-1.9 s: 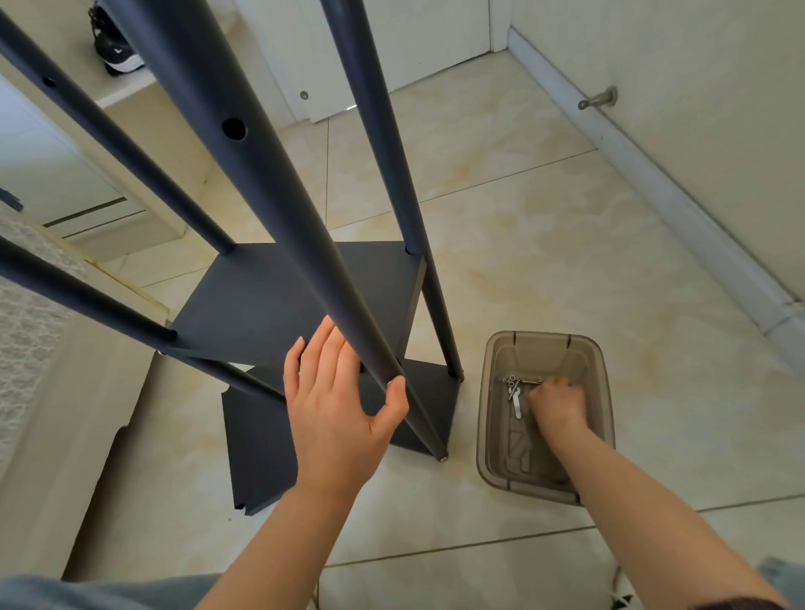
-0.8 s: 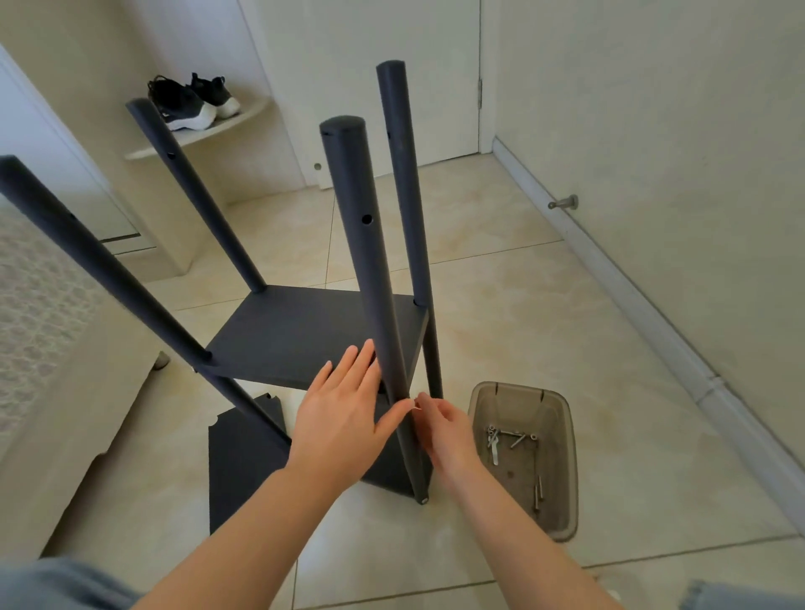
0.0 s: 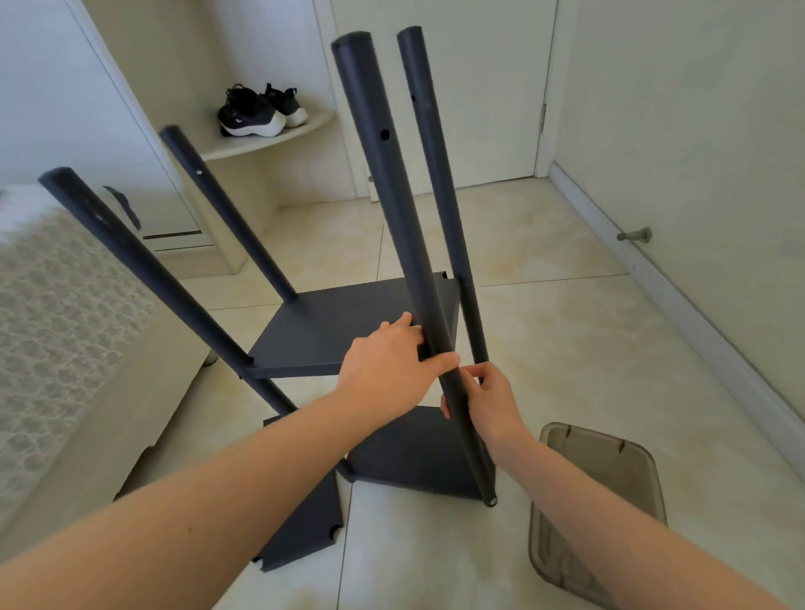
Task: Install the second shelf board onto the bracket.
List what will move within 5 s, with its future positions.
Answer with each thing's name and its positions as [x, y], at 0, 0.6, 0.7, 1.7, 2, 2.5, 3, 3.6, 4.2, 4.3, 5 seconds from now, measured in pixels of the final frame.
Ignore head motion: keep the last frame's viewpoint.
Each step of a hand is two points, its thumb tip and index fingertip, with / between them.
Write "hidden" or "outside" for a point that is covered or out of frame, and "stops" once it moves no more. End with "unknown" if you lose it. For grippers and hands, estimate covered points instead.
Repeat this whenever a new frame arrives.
black four-post shelf rack: [358, 321] [307, 276] [299, 280] [271, 442] [264, 449] [265, 450] [267, 447] [262, 445] [255, 450] [249, 458] [244, 486]
left hand: [458, 349]/[437, 344] [328, 285]/[314, 306] [314, 290]/[304, 311] [251, 437]/[261, 445] [252, 437]/[256, 444] [254, 446]/[200, 463] [247, 449]/[265, 393] [251, 450]/[271, 408] [253, 474]/[271, 420] [253, 489]/[270, 431] [249, 520]/[265, 450]
right hand: [458, 366]/[456, 374] [377, 300]/[380, 307] [371, 296]/[375, 300] [311, 381]/[315, 380] [312, 385]/[317, 385] [309, 398]/[314, 397] [311, 403]/[314, 403] [281, 427]/[276, 430] [272, 451]/[269, 450] [272, 469]/[268, 470] [256, 498]/[251, 508]

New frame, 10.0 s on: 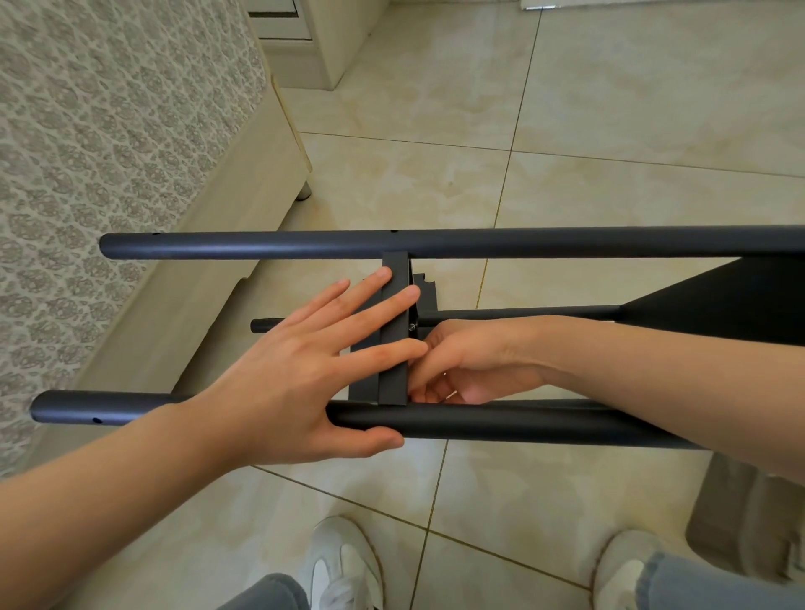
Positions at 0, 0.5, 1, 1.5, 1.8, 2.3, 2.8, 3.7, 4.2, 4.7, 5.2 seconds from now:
black four-post shelf rack: [392, 379] [392, 382] [392, 387] [391, 386] [393, 366] [398, 354] [403, 354] [406, 333] [436, 269] [456, 165] [567, 124]
left hand: [405, 429]/[425, 338] [404, 429]/[424, 341] [403, 435]/[423, 345] [401, 432]/[419, 344] [402, 402]/[418, 319] [405, 357]/[421, 274] [341, 381]/[362, 348] [290, 328]/[312, 323] [323, 208]/[332, 208] outside/[367, 6] outside
right hand: [401, 392]/[389, 400] [402, 395]/[387, 403] [399, 398]/[382, 405] [396, 398]/[382, 409] [407, 374]/[397, 398] [419, 318]/[439, 362] [440, 346]/[443, 349] [484, 310]/[465, 310] [543, 251]/[516, 244] [580, 189]/[559, 166] [625, 281]/[595, 235]

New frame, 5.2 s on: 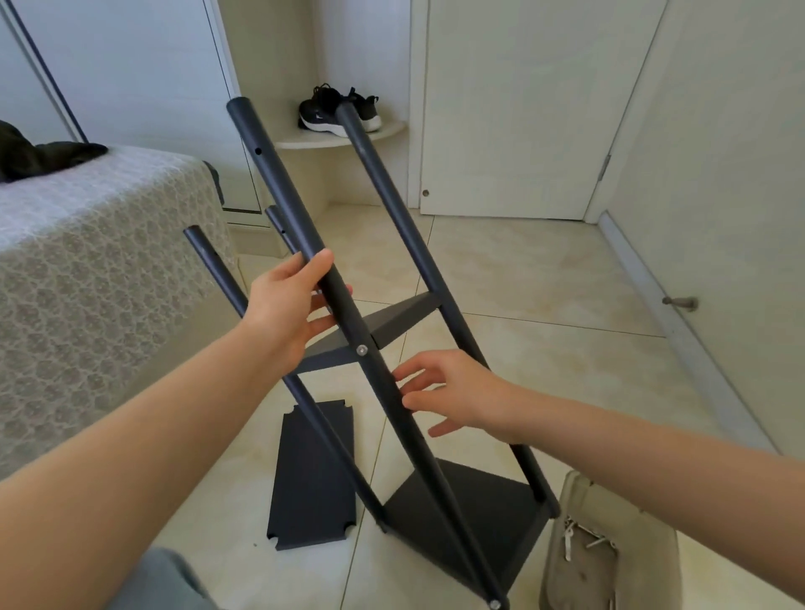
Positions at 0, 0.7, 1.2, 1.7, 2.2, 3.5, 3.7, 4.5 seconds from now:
black four-post shelf rack: [371, 333] [436, 364] [447, 361] [461, 346] [453, 359] [447, 353] [445, 353] [453, 356]
left hand: [327, 254]/[331, 257] [393, 301]/[401, 287] [401, 294]/[399, 240] [404, 316]/[419, 286] [398, 368]/[398, 321] [488, 454]/[489, 384] [491, 451]/[487, 384] [511, 446]/[493, 390]
right hand: [401, 395]/[389, 376] [511, 336]/[514, 301] [532, 353]/[539, 292] [527, 365]/[539, 307] [514, 392]/[518, 355] [519, 403]/[506, 381] [512, 402]/[499, 377] [525, 402]/[520, 374]

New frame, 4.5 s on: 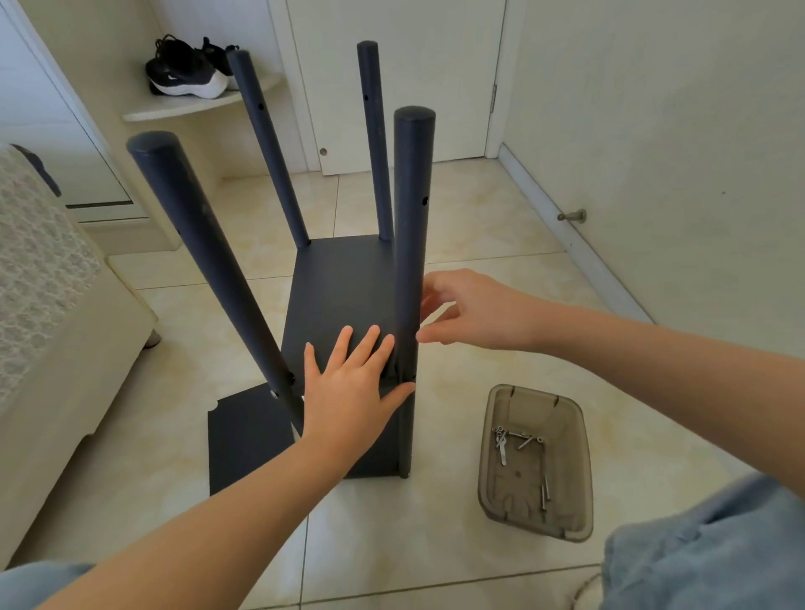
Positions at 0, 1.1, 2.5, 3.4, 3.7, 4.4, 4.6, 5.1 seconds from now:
long silver bolt: hidden hidden hidden hidden [432, 405] [426, 386] stops
left hand: [413, 377]/[392, 329] [412, 381]/[391, 339] [414, 380]/[388, 345] [414, 382]/[392, 330] [403, 396]/[389, 331] [390, 388]/[397, 370] [400, 398]/[409, 410] [394, 370]/[389, 371]
right hand: [408, 330]/[403, 304] [460, 471]/[485, 456] [468, 473]/[452, 453] [455, 422]/[452, 418] [452, 421]/[448, 415] [437, 402]/[438, 404] [439, 403]/[437, 404] [432, 403]/[433, 401]

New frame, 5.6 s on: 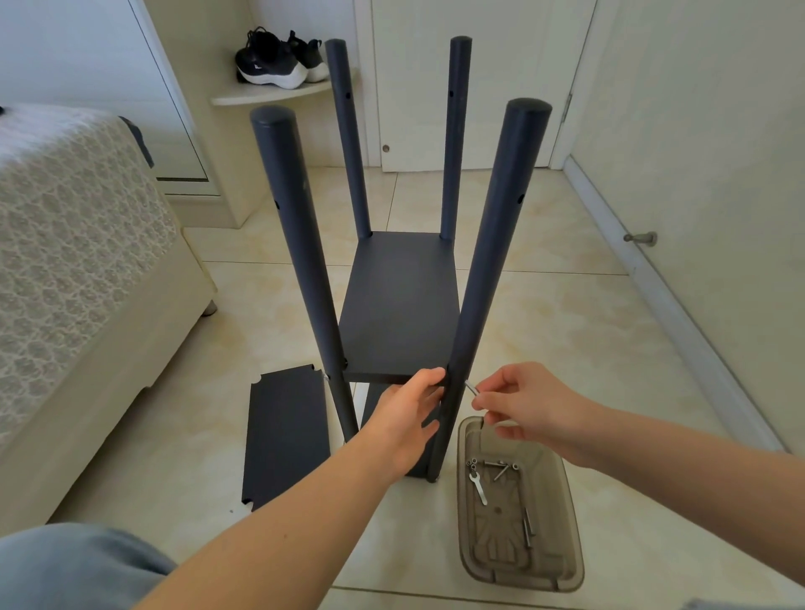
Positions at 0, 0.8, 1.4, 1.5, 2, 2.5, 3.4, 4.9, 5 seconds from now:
long silver bolt: [473, 390] [471, 385] [469, 383] [469, 384] [468, 386] [466, 385] [450, 374] hidden hidden
left hand: [442, 372]/[442, 372] [442, 371]/[443, 374] [444, 372]/[443, 374] [445, 372]/[442, 375] [442, 372]/[440, 377] [442, 374]/[438, 378] [432, 365]/[431, 370] [416, 356]/[425, 353] [431, 365]/[436, 336]
right hand: [475, 399]/[474, 399] [476, 387]/[473, 390] [468, 384]/[474, 381] [467, 387]/[474, 384] [469, 389]/[469, 389] [463, 382]/[456, 348] [453, 381]/[450, 355] [443, 376]/[439, 345] [445, 375]/[438, 347]

